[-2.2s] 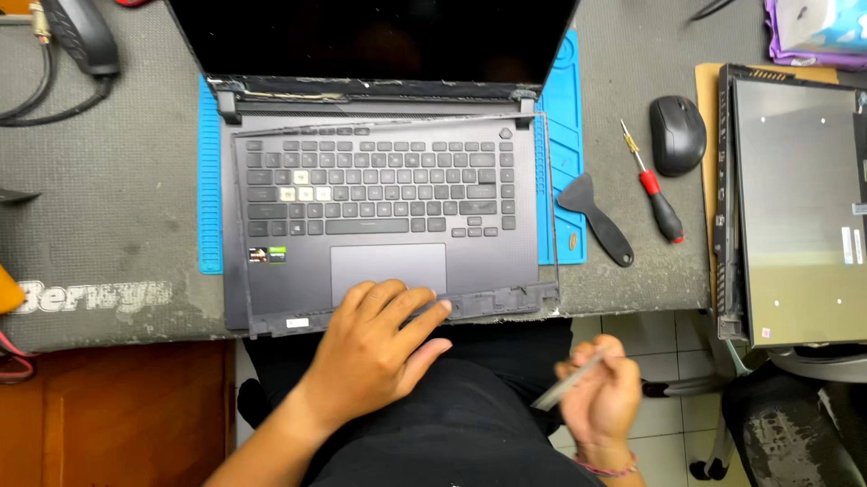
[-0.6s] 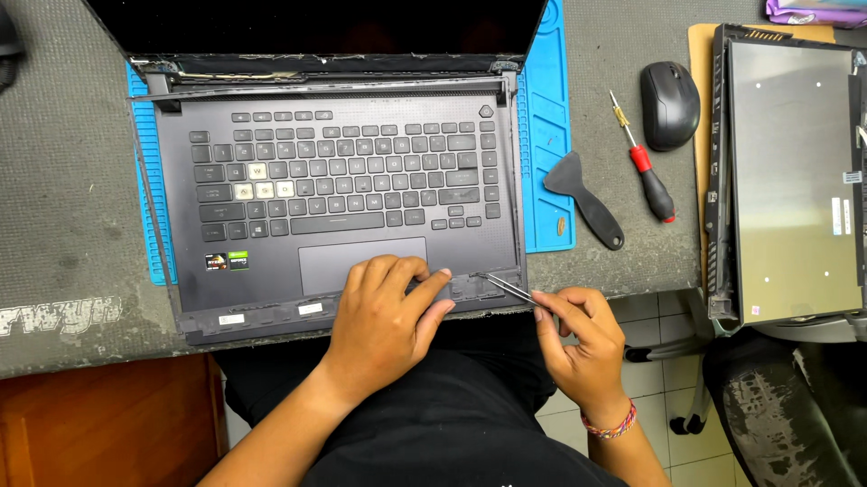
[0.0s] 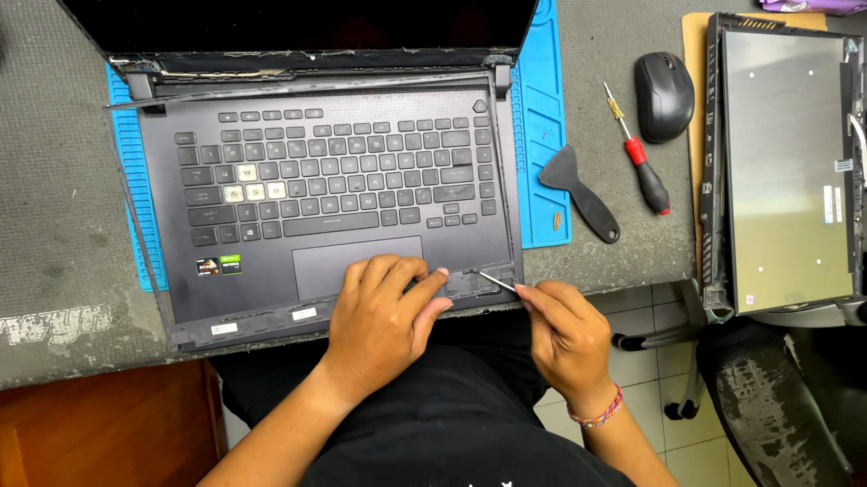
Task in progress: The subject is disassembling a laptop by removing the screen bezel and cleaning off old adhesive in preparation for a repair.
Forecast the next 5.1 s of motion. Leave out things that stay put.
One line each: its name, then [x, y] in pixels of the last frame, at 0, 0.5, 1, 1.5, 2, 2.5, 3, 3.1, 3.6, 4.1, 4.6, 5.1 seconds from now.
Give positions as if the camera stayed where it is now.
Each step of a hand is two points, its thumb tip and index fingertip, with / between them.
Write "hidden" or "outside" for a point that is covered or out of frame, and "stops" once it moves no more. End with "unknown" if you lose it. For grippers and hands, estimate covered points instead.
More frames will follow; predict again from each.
metal tweezers: [512, 288] [508, 290] [503, 295] [502, 295] [500, 296] [505, 301] [500, 299] [499, 304] [506, 298] [497, 303] stops
right hand: [528, 293]/[516, 291] [524, 295]/[516, 291] [518, 315]/[509, 295] [525, 317]/[508, 296] [510, 314]/[506, 294] [508, 312]/[510, 303] [507, 303]/[504, 298] [500, 310]/[498, 299] [519, 310]/[514, 309] [494, 318]/[500, 324] [513, 311]/[508, 301] [507, 314]/[502, 309]

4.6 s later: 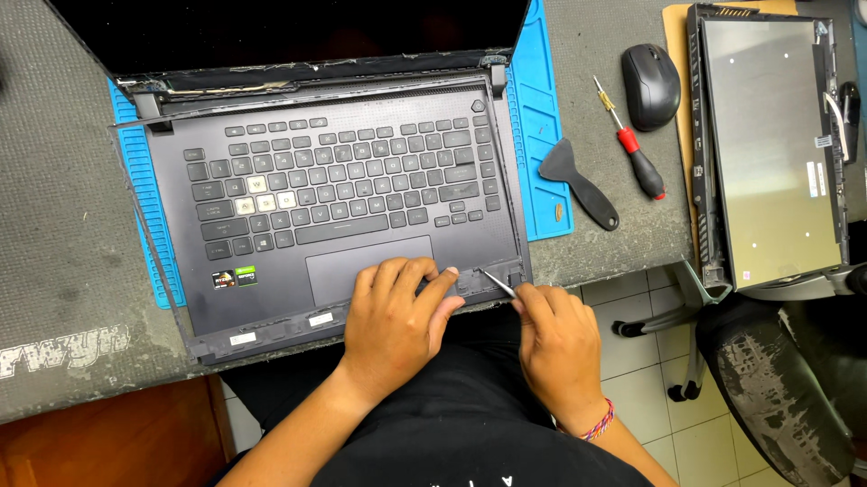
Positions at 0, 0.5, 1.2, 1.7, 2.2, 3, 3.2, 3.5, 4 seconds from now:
black plastic screen bezel: [451, 285] [451, 285] [451, 285] [452, 285] [451, 285] [451, 285] [451, 284] [444, 283] [415, 293]
metal tweezers: [509, 291] [505, 294] [501, 300] [501, 297] [500, 297] [501, 302] [527, 303] [572, 289] [474, 300]
left hand: [462, 295]/[453, 273] [461, 296]/[452, 274] [461, 296]/[454, 274] [462, 296]/[454, 274] [461, 294]/[453, 274] [461, 295]/[453, 273] [461, 294]/[452, 272] [451, 315]/[421, 279] [399, 305]/[390, 289]
right hand: [523, 302]/[517, 293] [517, 305]/[512, 301] [504, 314]/[504, 307] [515, 310]/[507, 303] [514, 311]/[508, 314] [504, 317]/[506, 303] [535, 316]/[524, 308] [578, 289]/[581, 264] [489, 318]/[479, 302]

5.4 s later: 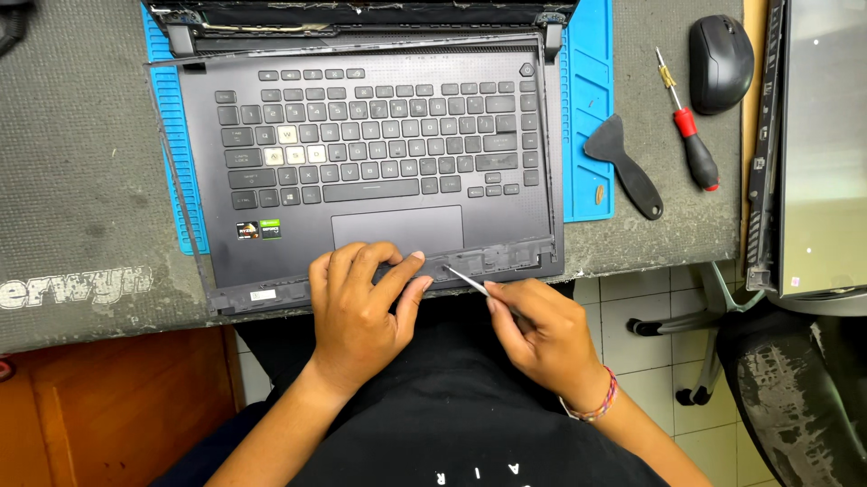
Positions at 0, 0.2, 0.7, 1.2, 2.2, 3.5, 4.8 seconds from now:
black plastic screen bezel: [444, 266] [444, 266] [445, 265] [443, 265] [442, 264] [439, 266] [469, 264]
metal tweezers: [482, 289] [504, 281] [495, 284] [489, 277] [488, 275] [487, 278] [744, 289]
left hand: [423, 275]/[419, 261] [423, 275]/[417, 261] [425, 275]/[418, 261] [424, 273]/[421, 260] [423, 275]/[418, 262] [424, 276]/[415, 260] [582, 194]/[643, 173]
right hand: [493, 300]/[486, 293] [515, 293]/[508, 286] [508, 297]/[501, 290] [500, 287]/[497, 277] [498, 284]/[495, 285] [501, 286]/[493, 281] [743, 299]/[738, 286]

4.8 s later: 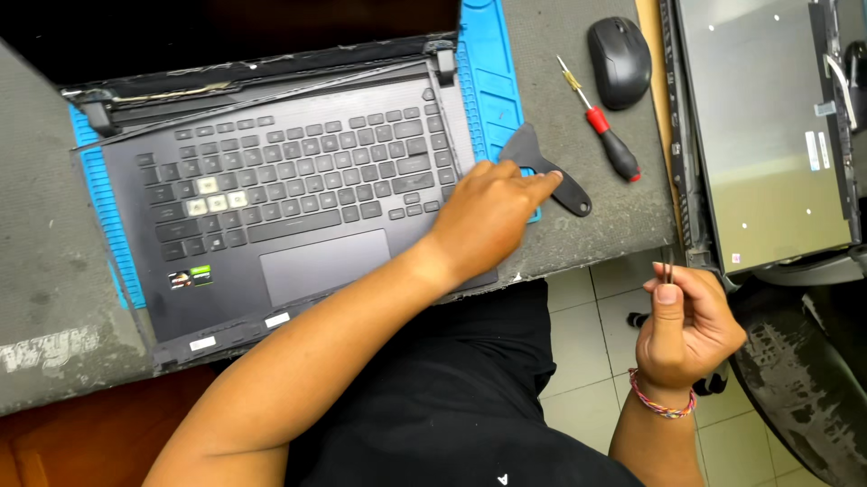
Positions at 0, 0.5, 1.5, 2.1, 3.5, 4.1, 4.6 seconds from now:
black plastic screen bezel: [382, 285] [382, 285] [361, 297] stops
metal tweezers: [667, 273] [465, 298] [399, 292] [400, 297] [397, 309] [383, 313] [379, 310]
left hand: [503, 202]/[556, 175] [372, 237]/[370, 220] [334, 307]/[329, 295] [336, 306]/[329, 295] [338, 306]/[328, 294] [339, 308]/[303, 273] [341, 307]/[308, 276]
right hand: [666, 283]/[663, 272] [481, 307]/[474, 296] [408, 295]/[400, 295] [415, 303]/[403, 297] [404, 319]/[404, 319] [393, 325]/[390, 314] [393, 319]/[390, 323]

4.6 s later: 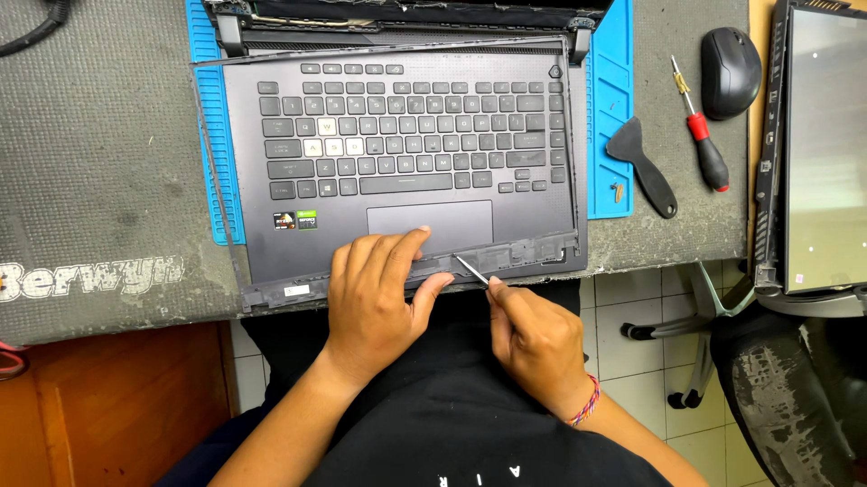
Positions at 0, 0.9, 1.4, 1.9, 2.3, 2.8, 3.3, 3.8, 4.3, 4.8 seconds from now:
black plastic screen bezel: [467, 260] [469, 259] [498, 256] [526, 245] [521, 242] stops
metal tweezers: [482, 279] [489, 279] [521, 273] [544, 266] [543, 273] [547, 268] [542, 264] [540, 265] [537, 269] [529, 277]
left hand: [452, 270]/[426, 233] [452, 270]/[427, 237] [485, 272]/[469, 245] [479, 281]/[476, 256] [479, 280]/[470, 260] stops
right hand: [495, 290]/[494, 293] [504, 292]/[501, 280] [526, 283]/[530, 278] [561, 278]/[553, 276] [544, 283]/[547, 275] [554, 279]/[560, 275] [555, 276]/[555, 279] [555, 278]/[552, 272] [547, 282]/[547, 274] [533, 288]/[540, 283]

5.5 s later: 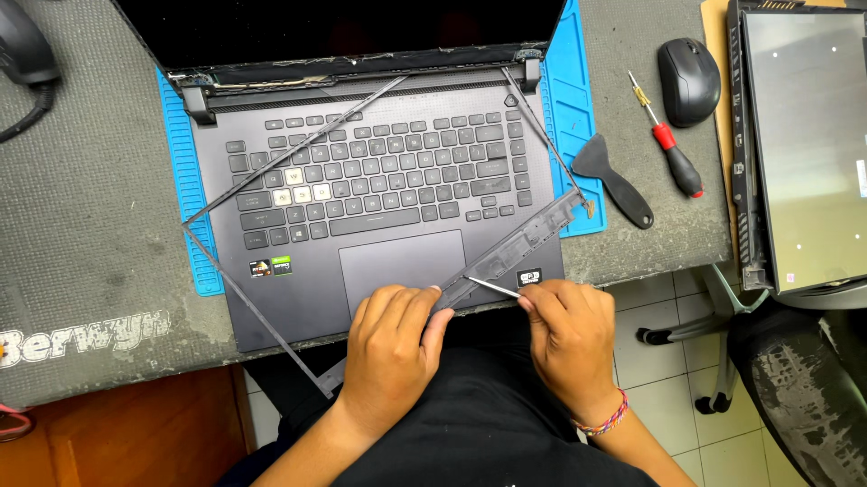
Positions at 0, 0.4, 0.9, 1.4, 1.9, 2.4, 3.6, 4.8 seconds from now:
metal tweezers: [507, 291] [498, 295] [496, 294] [493, 296] [489, 298] [477, 315] [482, 306] [476, 305]
right hand: [529, 295]/[521, 296] [514, 305]/[511, 302] [515, 303]/[512, 300] [510, 307]/[509, 304] [503, 308]/[505, 314] [482, 323]/[487, 327] [494, 322]/[491, 312] [489, 315]/[488, 318]

